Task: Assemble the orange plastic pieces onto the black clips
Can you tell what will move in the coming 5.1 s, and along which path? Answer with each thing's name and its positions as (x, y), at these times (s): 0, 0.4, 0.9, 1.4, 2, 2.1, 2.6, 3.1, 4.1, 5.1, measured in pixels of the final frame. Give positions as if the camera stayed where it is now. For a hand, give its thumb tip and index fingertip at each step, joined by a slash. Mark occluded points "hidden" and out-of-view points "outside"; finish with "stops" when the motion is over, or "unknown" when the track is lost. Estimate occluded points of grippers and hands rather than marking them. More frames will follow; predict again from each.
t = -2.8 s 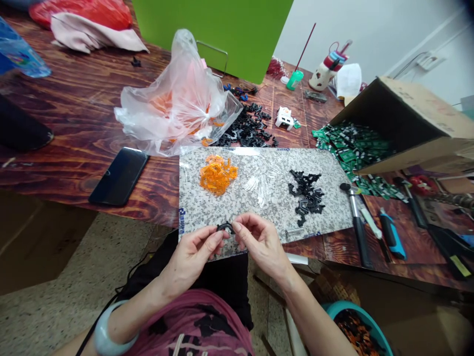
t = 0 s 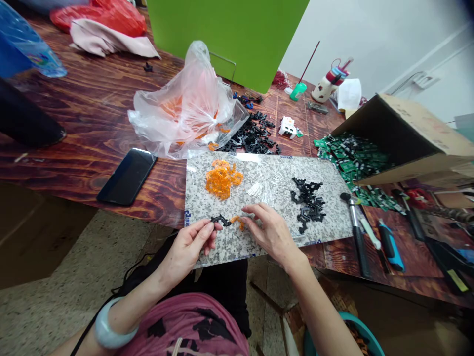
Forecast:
black plastic clip: (220, 220) (222, 220) (223, 221) (221, 223) (221, 225) (220, 225) (222, 228) (223, 231) (224, 234) (226, 239)
orange plastic piece: (237, 221) (244, 217) (241, 215) (225, 228) (222, 227) (222, 227) (223, 231) (225, 234) (225, 238) (226, 242)
left hand: (219, 225)/(223, 229) (218, 225)/(224, 230) (217, 226)/(225, 233) (216, 229)/(221, 243) (221, 236)/(223, 243) (220, 236)/(222, 244) (219, 238)/(224, 243) (218, 242)/(224, 241) (220, 242)/(224, 250) (219, 246)/(226, 252)
right hand: (245, 218)/(242, 214) (249, 220)/(250, 222) (251, 224)/(251, 220) (237, 231)/(232, 227) (233, 232)/(228, 229) (233, 233)/(228, 229) (232, 235)/(230, 228) (231, 235)/(226, 230) (231, 239)/(226, 235) (232, 243)/(228, 240)

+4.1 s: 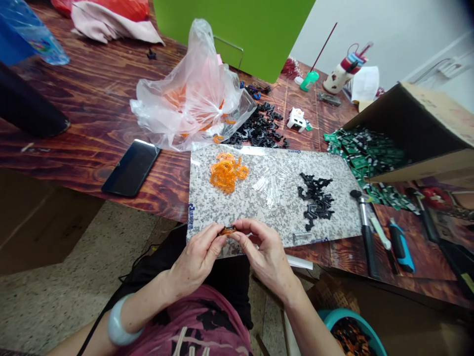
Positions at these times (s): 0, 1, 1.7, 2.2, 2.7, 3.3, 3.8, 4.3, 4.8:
black plastic clip: (228, 228) (230, 233) (232, 236) (232, 237) (232, 237) (233, 237) (233, 239) stops
orange plastic piece: (229, 232) (230, 237) (230, 240) (230, 240) (230, 241) (232, 240) (232, 242) (232, 243) (235, 244)
left hand: (223, 237)/(228, 245) (222, 241)/(230, 246) (224, 243)/(232, 247) (225, 244)/(234, 247) (224, 245)/(233, 248) (223, 241)/(231, 247) (225, 245)/(230, 252) (225, 244)/(231, 250) (228, 248)/(238, 244)
right hand: (236, 234)/(230, 230) (237, 238)/(232, 235) (238, 241)/(233, 238) (237, 242)/(234, 240) (238, 243)/(235, 241) (235, 247)/(234, 237) (240, 246)/(237, 246) (239, 246)/(237, 245) (240, 249)/(238, 241)

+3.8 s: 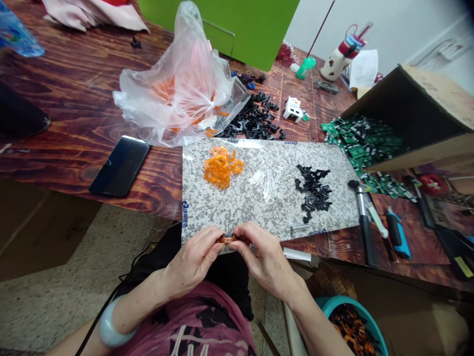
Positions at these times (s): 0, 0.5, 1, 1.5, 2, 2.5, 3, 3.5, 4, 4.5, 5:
black plastic clip: (228, 236) (229, 237) (231, 237) (233, 236) (234, 241) (239, 247) hidden hidden hidden hidden hidden
orange plastic piece: (227, 239) (227, 240) (231, 241) (233, 231) (233, 235) (238, 244) hidden hidden hidden hidden hidden
black plastic clip: hidden hidden hidden hidden hidden hidden hidden hidden (306, 208) (242, 234) (227, 224)
left hand: (220, 243)/(226, 249) (220, 242)/(227, 247) (224, 245)/(233, 241) (224, 236)/(229, 248) (222, 234)/(226, 253) (222, 236)/(226, 258) (223, 238)/(228, 255) (222, 239)/(227, 254) (223, 240)/(227, 254) (239, 248)/(245, 239) (228, 228)/(221, 254)
right hand: (235, 243)/(233, 243) (234, 244)/(232, 242) (235, 246)/(234, 238) (246, 231)/(235, 226) (243, 246)/(234, 230) (249, 248)/(241, 248) (364, 355)/outside (357, 264)/(354, 258) (305, 206)/(304, 203) (251, 240)/(242, 240) (262, 184)/(263, 184)

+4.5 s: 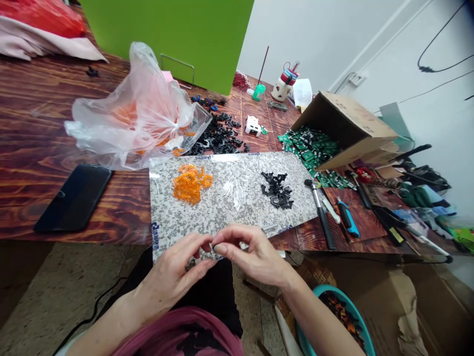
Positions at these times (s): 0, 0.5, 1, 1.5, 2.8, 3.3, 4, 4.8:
black plastic clip: (212, 244) (198, 239) (191, 230) (193, 235) (194, 239) (194, 249) (195, 245) (194, 242)
small clear plastic piece: hidden (231, 194) (191, 237) (190, 243) (195, 246) (200, 253) hidden hidden
left hand: (210, 259)/(217, 249) (199, 242)/(195, 270) (190, 239)/(199, 250) (189, 243)/(197, 257) (191, 245)/(193, 266) (195, 258)/(194, 279) (194, 244)/(202, 252) (193, 245)/(196, 267)
right hand: (217, 248)/(210, 250) (232, 195)/(233, 195) (202, 245)/(199, 248) (198, 249)/(195, 254) (201, 248)/(201, 254) (201, 259)/(209, 257) (202, 255)/(213, 245) (199, 253)/(201, 240)

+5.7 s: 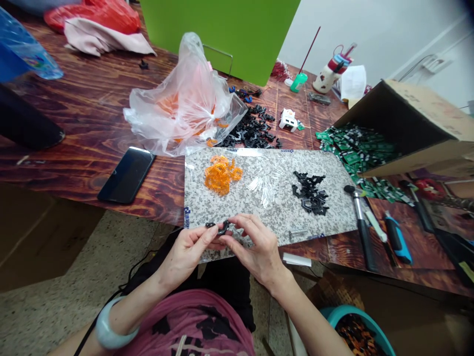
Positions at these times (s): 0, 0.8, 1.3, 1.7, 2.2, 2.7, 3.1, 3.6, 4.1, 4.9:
black plastic clip: (220, 227) (220, 225) (218, 225) (219, 226) (221, 231) (222, 236) (230, 240) (226, 234) (228, 219) (223, 230)
left hand: (222, 231)/(231, 233) (222, 229)/(228, 235) (220, 229)/(227, 242) (220, 229)/(224, 242) (223, 236)/(225, 252) (224, 242)/(218, 263) (229, 239)/(230, 256) (225, 229)/(229, 239) (227, 230)/(235, 237) (221, 236)/(219, 254)
right hand: (226, 237)/(227, 224) (228, 236)/(228, 238) (224, 239)/(219, 242) (222, 241)/(220, 243) (232, 237)/(232, 242) (231, 241)/(238, 243) (234, 252)/(240, 237) (233, 245)/(233, 242) (238, 227)/(238, 223) (229, 232)/(228, 241)

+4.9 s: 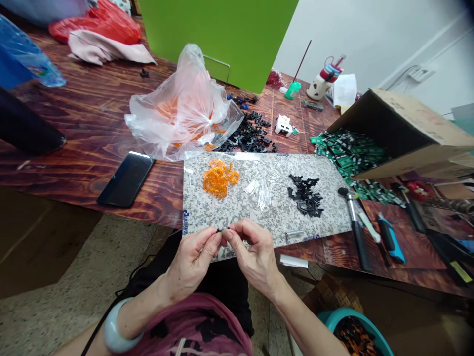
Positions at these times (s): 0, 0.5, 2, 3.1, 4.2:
black plastic clip: (221, 231) (219, 220) (218, 219) (219, 221) (226, 233)
orange plastic piece: hidden (234, 177) (237, 220) (221, 225) (226, 237)
left hand: (219, 237)/(217, 255) (213, 223)/(218, 234) (213, 224)/(220, 231) (219, 232)/(221, 241) (223, 241)/(227, 249)
right hand: (227, 233)/(226, 242) (234, 183)/(236, 180) (246, 219)/(245, 217) (232, 229)/(228, 228) (231, 238)/(229, 235)

